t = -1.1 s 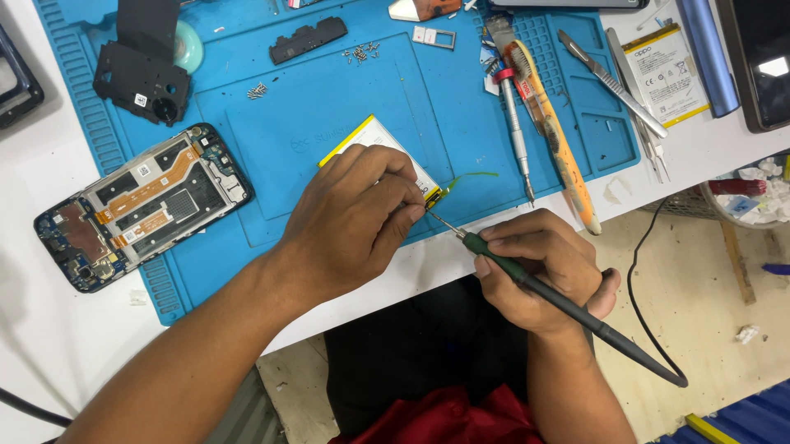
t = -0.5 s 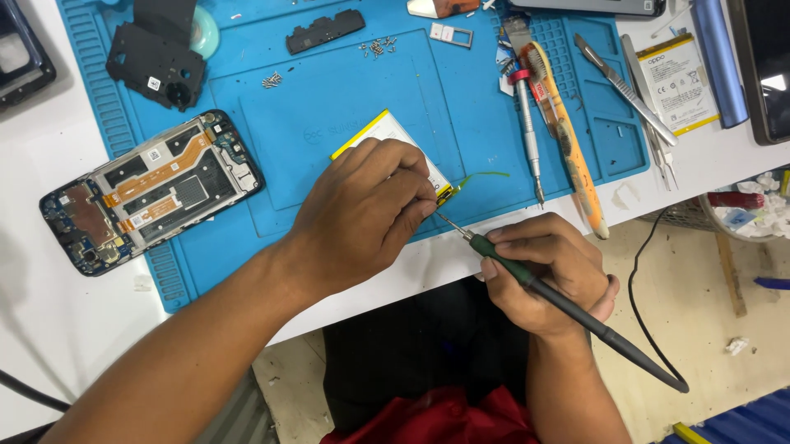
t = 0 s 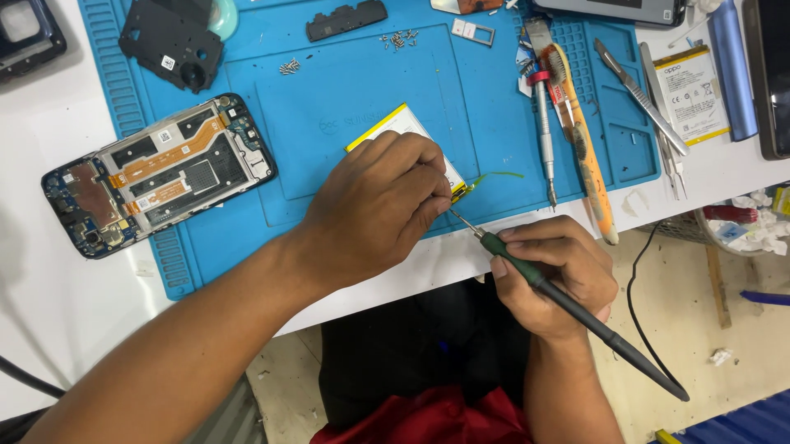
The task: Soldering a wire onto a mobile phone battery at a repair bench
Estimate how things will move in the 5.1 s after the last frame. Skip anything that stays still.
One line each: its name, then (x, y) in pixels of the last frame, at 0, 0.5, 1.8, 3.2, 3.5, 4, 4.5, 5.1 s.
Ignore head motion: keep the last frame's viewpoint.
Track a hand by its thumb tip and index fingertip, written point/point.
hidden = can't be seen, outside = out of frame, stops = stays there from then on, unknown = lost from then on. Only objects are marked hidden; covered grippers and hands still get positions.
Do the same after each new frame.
left hand: (447, 190)/(437, 200) (446, 192)/(439, 200) (444, 188)/(437, 194) (431, 174)/(431, 181) stops

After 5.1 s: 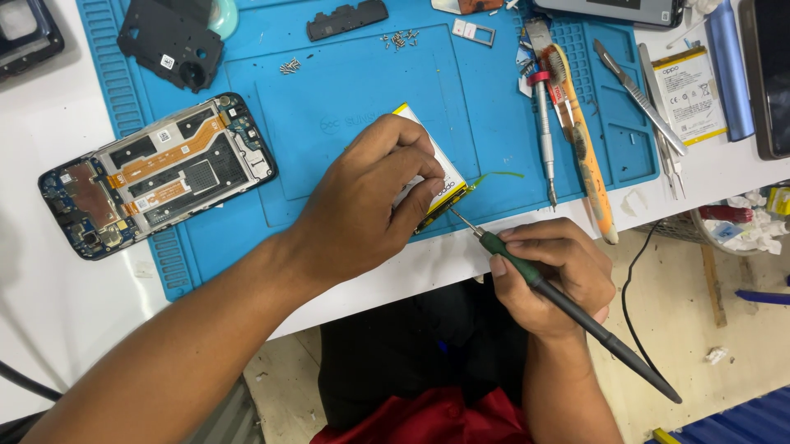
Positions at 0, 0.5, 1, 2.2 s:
green and black soldering iron: (564, 305) (565, 306) (575, 307) (598, 311)
left hand: (435, 177)/(435, 183) (434, 177)/(436, 186) (377, 106)/(376, 104) (297, 31)/(297, 52)
right hand: (493, 250)/(513, 252) (495, 251)/(517, 254) (503, 254)/(521, 253) (519, 249)/(528, 244)

